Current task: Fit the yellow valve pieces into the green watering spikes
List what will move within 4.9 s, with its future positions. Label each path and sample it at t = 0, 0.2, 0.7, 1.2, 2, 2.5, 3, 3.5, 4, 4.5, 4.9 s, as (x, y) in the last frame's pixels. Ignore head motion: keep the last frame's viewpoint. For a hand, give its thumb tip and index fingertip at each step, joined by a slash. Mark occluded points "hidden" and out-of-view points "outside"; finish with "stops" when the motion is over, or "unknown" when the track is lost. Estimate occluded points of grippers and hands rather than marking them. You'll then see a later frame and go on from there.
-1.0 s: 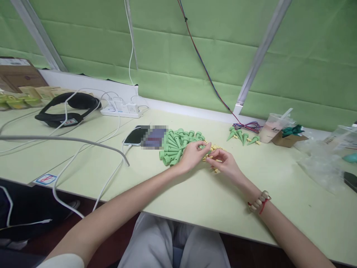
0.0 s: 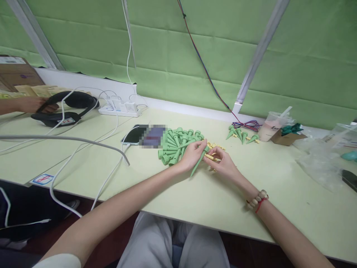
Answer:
green watering spike: (199, 161) (197, 161) (198, 160) (196, 145) (189, 141) stops
green watering spike: (253, 138) (253, 138) (253, 138) (253, 138) (253, 138) (253, 138) (252, 140) (218, 133) (216, 150) (211, 164) (206, 165)
yellow valve piece: (209, 156) (206, 155) (208, 153) (224, 149) (233, 164) (233, 164) (233, 164) hidden hidden hidden hidden
yellow valve piece: (257, 141) (257, 141) (257, 141) (257, 141) (257, 141) (252, 141) (247, 140) (239, 142) (224, 145) stops
left hand: (209, 139)/(207, 151) (208, 138)/(207, 148) (208, 139)/(208, 148) (201, 134)/(196, 140) (213, 163)/(218, 164) (216, 175)/(222, 177) (215, 165)/(218, 167) (211, 148)/(206, 139) (217, 150)/(209, 156) (212, 146)/(213, 159) (215, 149)/(210, 163)
right hand: (204, 157)/(210, 156) (206, 152)/(206, 160) (207, 153)/(207, 156) (218, 148)/(217, 147) (232, 148)/(238, 144) (237, 141)/(239, 141) (256, 146)/(253, 144) (224, 139)/(221, 136) (221, 141)/(217, 153) (213, 149)/(215, 166) (213, 153)/(215, 168)

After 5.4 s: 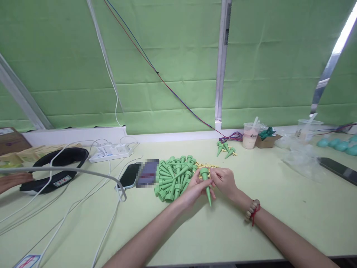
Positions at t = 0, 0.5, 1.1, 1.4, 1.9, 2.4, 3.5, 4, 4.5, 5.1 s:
green watering spike: (206, 184) (205, 184) (203, 186) (195, 168) (198, 168) (199, 179) (197, 176) (196, 176) (196, 174) (192, 174)
yellow valve piece: (210, 173) (210, 172) (210, 176) (202, 166) (204, 166) (205, 171) (202, 168) (202, 169) (202, 169) (198, 166)
left hand: (215, 178)/(210, 171) (212, 174)/(209, 171) (212, 175)/(210, 177) (204, 168)/(200, 162) (204, 170)/(202, 162) (204, 167)/(203, 165) (203, 167)/(201, 164) (203, 167)/(200, 164) (204, 168)/(201, 165) (198, 163)/(196, 163)
right hand: (211, 169)/(214, 185) (212, 169)/(215, 187) (210, 172)/(216, 187) (204, 168)/(204, 173) (204, 169)/(204, 172) (202, 171)/(204, 173) (204, 172)/(202, 169) (205, 172)/(201, 169) (204, 173)/(200, 169) (207, 170)/(205, 169)

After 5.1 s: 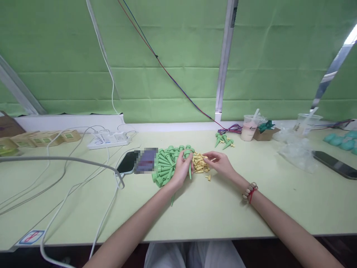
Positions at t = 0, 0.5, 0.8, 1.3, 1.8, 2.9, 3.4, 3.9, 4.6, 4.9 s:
green watering spike: (189, 162) (193, 169) (194, 163) (193, 170) (191, 161) (191, 160) (189, 164) (192, 161) stops
yellow valve piece: (195, 155) (199, 161) (200, 163) (199, 161) (198, 164) (199, 163) (198, 165) stops
left hand: (195, 152)/(194, 152) (195, 153)/(198, 154) (198, 154)/(200, 155) (197, 153)/(200, 149) (199, 155)/(200, 156) (197, 153)/(201, 152) (197, 155)/(200, 158) (198, 156)/(200, 154) (196, 155)/(199, 153) (199, 157)/(201, 155)
right hand: (204, 159)/(202, 158) (199, 162)/(197, 161) (197, 165)/(200, 166) (199, 159)/(197, 168) (197, 166)/(203, 167) (199, 161)/(198, 168) (198, 168)/(200, 172) (195, 166)/(200, 171) (198, 162)/(198, 166) (198, 165)/(197, 168)

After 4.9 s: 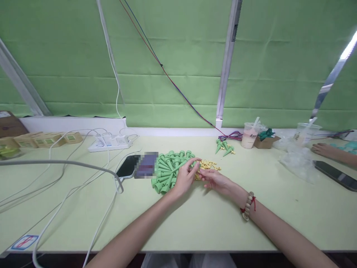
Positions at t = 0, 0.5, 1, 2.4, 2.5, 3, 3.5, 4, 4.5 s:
right hand: (199, 171)/(198, 175) (199, 172)/(200, 175) (199, 170)/(198, 173) (200, 169)/(197, 172) (199, 172)/(198, 173) (199, 168)/(199, 170) (197, 174)/(202, 168) (201, 171)/(198, 177) (198, 175)/(204, 175)

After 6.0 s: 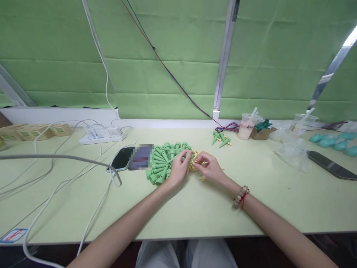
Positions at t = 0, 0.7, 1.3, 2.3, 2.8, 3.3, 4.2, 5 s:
green watering spike: (189, 158) (190, 157) (188, 158) (189, 157) (189, 157) (189, 157) (181, 160) hidden
yellow valve piece: (194, 162) (195, 161) (194, 161) (194, 159) (194, 160) (195, 160) (205, 153) hidden
left hand: (193, 152)/(196, 154) (191, 151)/(196, 152) (192, 152)/(195, 153) (191, 150)/(194, 153) (194, 152)/(196, 155) (192, 150)/(194, 155) (183, 144)/(184, 143) (184, 157)/(181, 150)
right hand: (193, 162)/(197, 163) (192, 162)/(197, 164) (193, 162)/(197, 162) (193, 161)/(191, 159) (194, 163)/(193, 161) (195, 162)/(195, 163) (202, 154)/(203, 160) (216, 149)/(221, 143)

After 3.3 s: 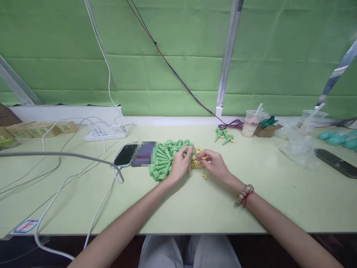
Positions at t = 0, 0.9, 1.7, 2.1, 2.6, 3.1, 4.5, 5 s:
green watering spike: (191, 154) (183, 156) hidden hidden hidden hidden hidden hidden
green watering spike: (228, 140) (228, 140) (228, 140) (228, 140) (226, 143) (208, 135) (201, 162) (203, 165)
yellow valve piece: (197, 157) (207, 150) hidden hidden hidden hidden hidden hidden
left hand: (195, 147)/(197, 152) (185, 140)/(186, 140) (186, 154)/(183, 147) (206, 176)/(208, 161) (197, 181)/(203, 164) (200, 141)/(192, 132) (207, 148)/(206, 159) (205, 148)/(207, 157)
right hand: (198, 159)/(197, 160) (204, 151)/(205, 157) (219, 147)/(224, 140) (222, 147)/(223, 147) (229, 150)/(228, 146) (213, 143)/(211, 142) (206, 149)/(211, 164) (205, 150)/(209, 164)

